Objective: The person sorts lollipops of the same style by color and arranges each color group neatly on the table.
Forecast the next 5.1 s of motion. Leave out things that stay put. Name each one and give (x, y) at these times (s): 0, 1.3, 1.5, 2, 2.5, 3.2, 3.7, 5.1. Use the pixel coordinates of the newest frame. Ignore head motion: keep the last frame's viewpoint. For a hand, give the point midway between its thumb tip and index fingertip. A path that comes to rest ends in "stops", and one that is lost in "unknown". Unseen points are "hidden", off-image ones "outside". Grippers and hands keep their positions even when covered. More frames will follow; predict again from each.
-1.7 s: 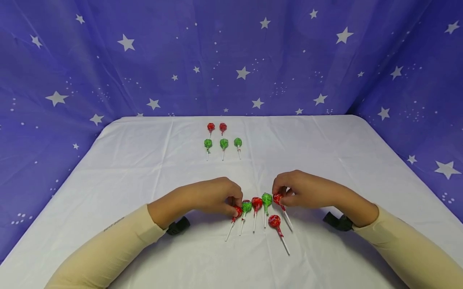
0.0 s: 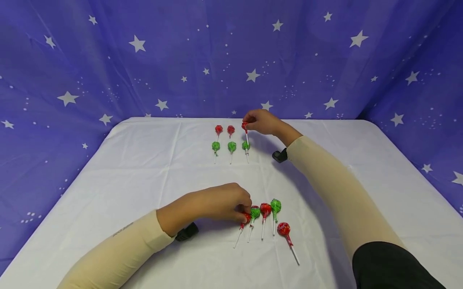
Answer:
red lollipop: (245, 221) (245, 221) (245, 221) (245, 221) (246, 221) (246, 221) (246, 221) (244, 204)
left hand: (244, 222) (244, 222) (244, 221) (244, 221) (245, 223) (245, 223) (244, 223) (243, 205)
right hand: (243, 126) (240, 127) (240, 127) (242, 127) (246, 126) (261, 165) (276, 209) (285, 239)

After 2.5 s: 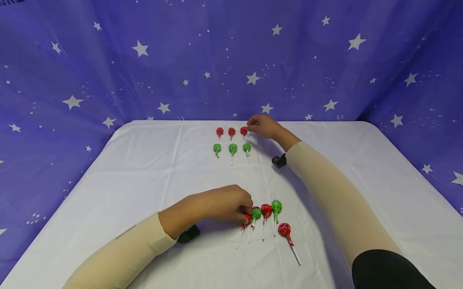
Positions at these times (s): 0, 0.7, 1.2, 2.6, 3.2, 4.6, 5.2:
red lollipop: (247, 222) (247, 222) (247, 222) (247, 205) (261, 148) (257, 131) (257, 131)
left hand: (246, 223) (245, 223) (245, 223) (244, 205) (258, 147) (255, 130) (256, 130)
right hand: (246, 128) (262, 166) (276, 209) (285, 239) stops

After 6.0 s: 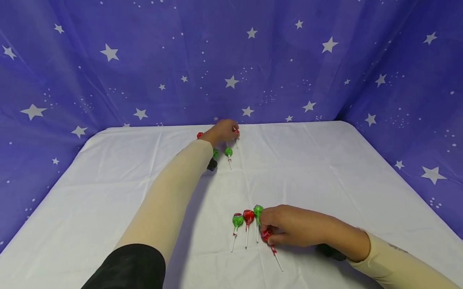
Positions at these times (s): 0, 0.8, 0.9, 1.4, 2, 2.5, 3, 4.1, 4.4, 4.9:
red lollipop: hidden (267, 240) (267, 241) (265, 242) (266, 240) (265, 241) (262, 215) (244, 135) stops
left hand: (238, 133) (235, 129) (234, 131) (237, 165) (240, 220) (235, 222) stops

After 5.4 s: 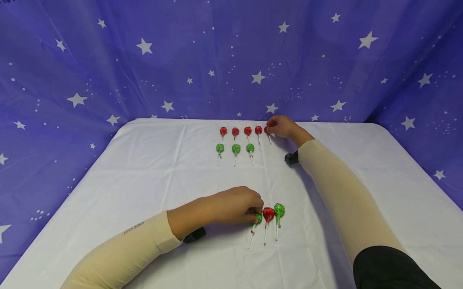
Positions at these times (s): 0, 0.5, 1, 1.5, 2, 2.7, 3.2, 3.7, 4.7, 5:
green lollipop: (258, 221) (257, 220) (257, 220) (257, 221) (258, 221) (258, 220) (258, 216) (267, 163) (262, 148) (262, 148)
left hand: (256, 221) (256, 221) (256, 221) (255, 221) (255, 221) (256, 221) (259, 212) (266, 163) (261, 145) (261, 146)
right hand: (266, 128) (268, 126) (266, 147) (271, 190) (280, 213) stops

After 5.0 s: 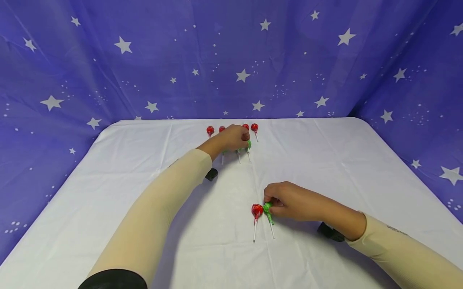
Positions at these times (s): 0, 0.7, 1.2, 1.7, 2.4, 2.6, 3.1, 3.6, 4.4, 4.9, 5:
green lollipop: (268, 211) (268, 211) (268, 211) (268, 211) (268, 211) (268, 211) (268, 211) (271, 189) (262, 147) stops
left hand: (248, 144) (248, 145) (249, 143) (250, 139) (252, 192) (255, 206) (254, 214) stops
right hand: (269, 210) (269, 210) (270, 210) (269, 210) (269, 210) (269, 210) (269, 210) (271, 187) (262, 145) (258, 144) (257, 144)

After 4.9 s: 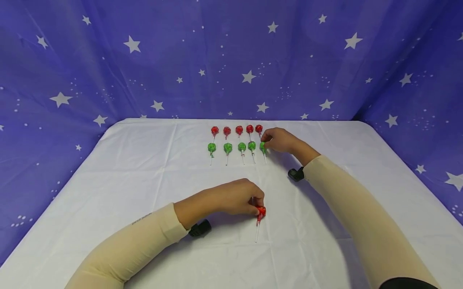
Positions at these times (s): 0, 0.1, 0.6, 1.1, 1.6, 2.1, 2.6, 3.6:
red lollipop: (261, 214) (261, 214) (261, 214) (261, 214) (262, 214) (263, 197) (263, 163) (271, 126)
left hand: (257, 215) (257, 214) (257, 214) (258, 214) (258, 213) (261, 196) (261, 162) (271, 124)
right hand: (262, 145) (262, 145) (262, 145) (262, 144) (264, 143) (267, 143) (276, 149) (307, 168)

